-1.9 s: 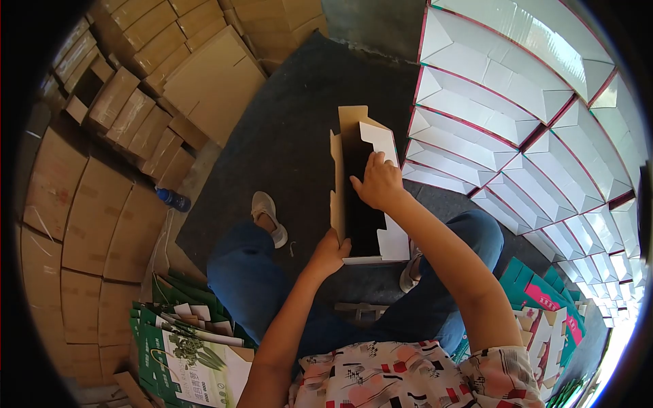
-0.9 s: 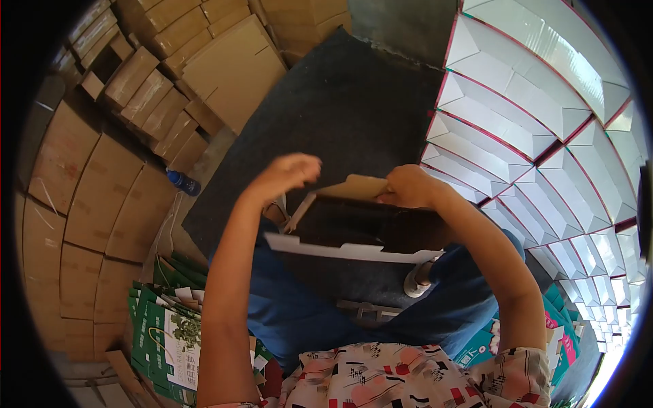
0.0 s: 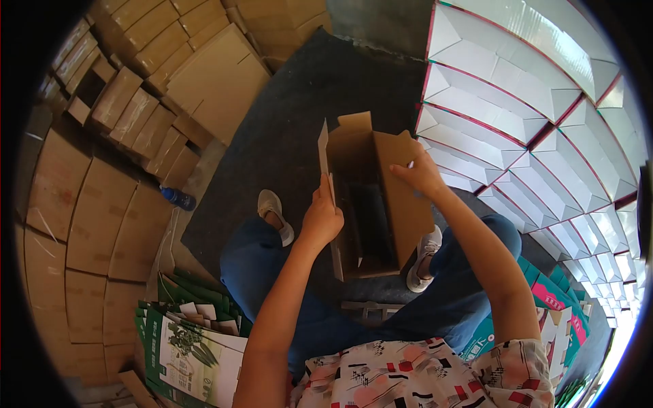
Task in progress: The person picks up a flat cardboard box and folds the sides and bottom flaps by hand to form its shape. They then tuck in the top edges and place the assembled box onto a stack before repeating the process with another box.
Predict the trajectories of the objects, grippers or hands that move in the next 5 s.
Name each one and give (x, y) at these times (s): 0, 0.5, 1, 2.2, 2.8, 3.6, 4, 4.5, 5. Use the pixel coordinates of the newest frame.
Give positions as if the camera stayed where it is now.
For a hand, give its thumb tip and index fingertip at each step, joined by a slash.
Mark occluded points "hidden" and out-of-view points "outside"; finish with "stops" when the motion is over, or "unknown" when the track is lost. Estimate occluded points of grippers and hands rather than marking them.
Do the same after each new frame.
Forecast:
teal and pink cardboard gift box: (374, 204) (370, 203) (373, 205) (376, 202) (377, 195) (369, 200) (361, 199) stops
left hand: (334, 209)/(322, 174) (339, 210)/(322, 176) (344, 217)/(334, 182) (360, 210)/(348, 179) (370, 235)/(349, 205) (397, 264)/(385, 236) (372, 260)/(369, 239) (335, 242)/(322, 227) (346, 238)/(327, 217)
right hand: (391, 167)/(407, 143) (387, 161)/(393, 152) (387, 160)/(374, 140) (391, 282)/(388, 271) (385, 242)/(390, 218) (377, 163)/(381, 153) (400, 162)/(400, 157) (403, 157)/(420, 180) (391, 187)/(390, 162)

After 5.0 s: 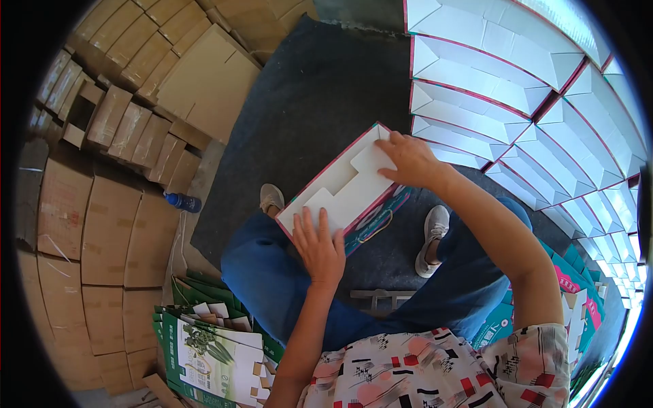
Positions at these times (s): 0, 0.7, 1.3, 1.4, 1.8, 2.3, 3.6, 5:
teal and pink cardboard gift box: (349, 192) (350, 192) (351, 200) (358, 214) (363, 206) (344, 188) (370, 229) (368, 229)
left hand: (340, 231)/(317, 211) (352, 235)/(336, 218) (275, 228)/(303, 223) (284, 228)/(312, 225) (299, 238)/(309, 236) (276, 249)/(294, 240) (333, 264)/(335, 273) (350, 274)/(344, 249)
right hand: (383, 173)/(380, 147) (386, 207)/(377, 183) (394, 122)/(401, 143) (398, 130)/(404, 155) (413, 150)/(405, 151) (408, 135)/(402, 138) (375, 192)/(373, 182) (364, 209)/(360, 193)

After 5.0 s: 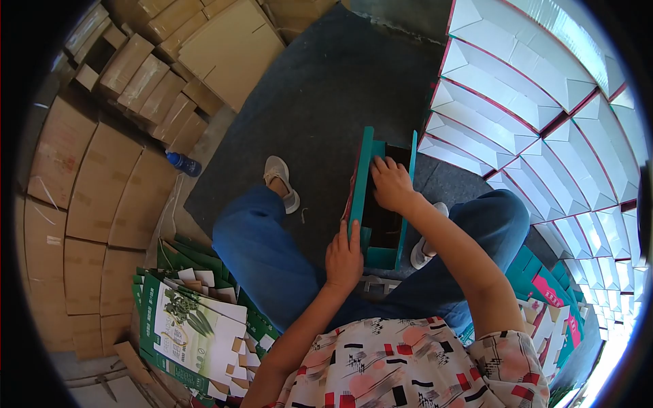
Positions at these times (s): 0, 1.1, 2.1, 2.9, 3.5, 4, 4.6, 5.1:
teal and pink cardboard gift box: (381, 206) (380, 203) (380, 204) (376, 203) (384, 202) (371, 200) (363, 200) (370, 206)
left hand: (356, 249)/(355, 221) (380, 259)/(375, 236) (382, 250)/(372, 227) (376, 248)/(375, 244) (402, 274)/(389, 246) (385, 258)/(373, 238) (347, 249)/(313, 246) (327, 246)/(328, 247)
right hand: (378, 187)/(376, 171) (364, 170)/(382, 162) (378, 177)/(380, 173) (390, 161)/(389, 157) (395, 176)/(396, 176) (395, 151)/(396, 131) (385, 156)/(393, 137) (395, 162)/(406, 153)

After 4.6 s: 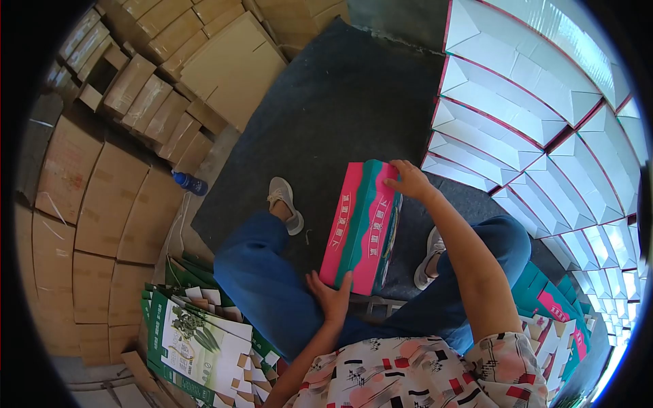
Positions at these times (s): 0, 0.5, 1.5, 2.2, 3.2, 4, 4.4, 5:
teal and pink cardboard gift box: (363, 226) (371, 231) (354, 177) (382, 124) stops
teal and pink cardboard gift box: (533, 337) (533, 337) (533, 337) (533, 337) (533, 337) (491, 354) (508, 358) (568, 149)
left hand: (347, 275)/(314, 271) (328, 270)/(331, 271) (331, 215)/(327, 222) (346, 142)/(333, 133) (384, 294)/(381, 280) (378, 300)/(376, 287) (380, 299)/(379, 290) (384, 268)/(381, 254)
right hand: (385, 181)/(393, 161) (396, 187)/(407, 175) (401, 187)/(412, 194) (416, 151)/(413, 160) (480, 291)/(481, 280) (470, 346)/(477, 338) (532, 336)/(538, 334) unknown

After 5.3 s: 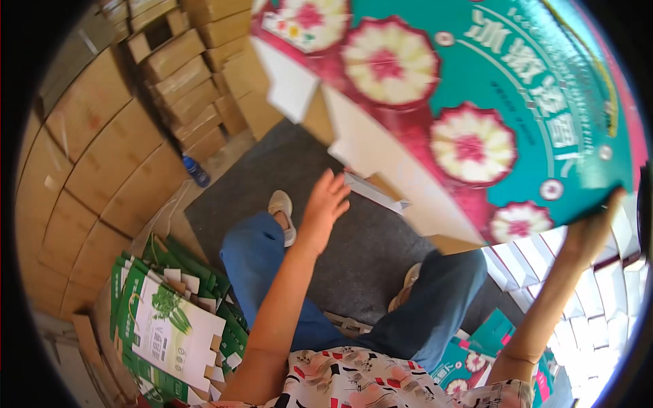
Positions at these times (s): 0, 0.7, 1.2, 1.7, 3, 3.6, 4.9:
teal and pink cardboard gift box: (459, 112) (339, 261) (353, 235) (374, 217) (359, 229) (367, 226) (360, 234)
left hand: (322, 192)/(332, 177) (314, 228)/(323, 227) (339, 233)/(339, 230) (323, 254)/(320, 243) (353, 264)/(353, 235) (354, 260)/(354, 243) (324, 295)/(339, 278)
right hand: (618, 192)/(606, 170) (380, 248)/(384, 236) (367, 246)/(372, 241) (395, 210)/(401, 214) (364, 235)/(369, 220) (365, 268)/(370, 251) (397, 216)/(404, 209)

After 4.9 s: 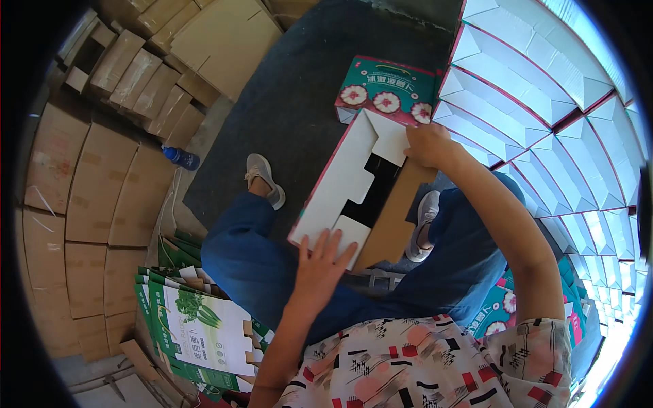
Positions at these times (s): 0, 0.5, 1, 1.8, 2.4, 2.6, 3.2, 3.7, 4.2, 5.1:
teal and pink cardboard gift box: (362, 192) (354, 188) (352, 190) (345, 190) (350, 192) (361, 206) (344, 176) (368, 198) (376, 190) (372, 195)
left hand: (337, 267)/(351, 245) (364, 255)/(351, 234) (361, 242)/(345, 217) (346, 248)/(323, 224) (290, 232)/(313, 233) (293, 239)/(316, 232) (255, 237)/(266, 222) (299, 202)/(303, 210) (317, 187)/(309, 196) (313, 195)/(310, 194)
right hand: (408, 151)/(414, 141) (390, 128)/(414, 144) (379, 185)/(365, 151) (379, 152)/(381, 123) (385, 110)/(389, 120) (389, 110)/(392, 130) (414, 116)/(399, 125) (416, 154)/(420, 162) (421, 168)/(430, 170) (403, 185)/(401, 154)

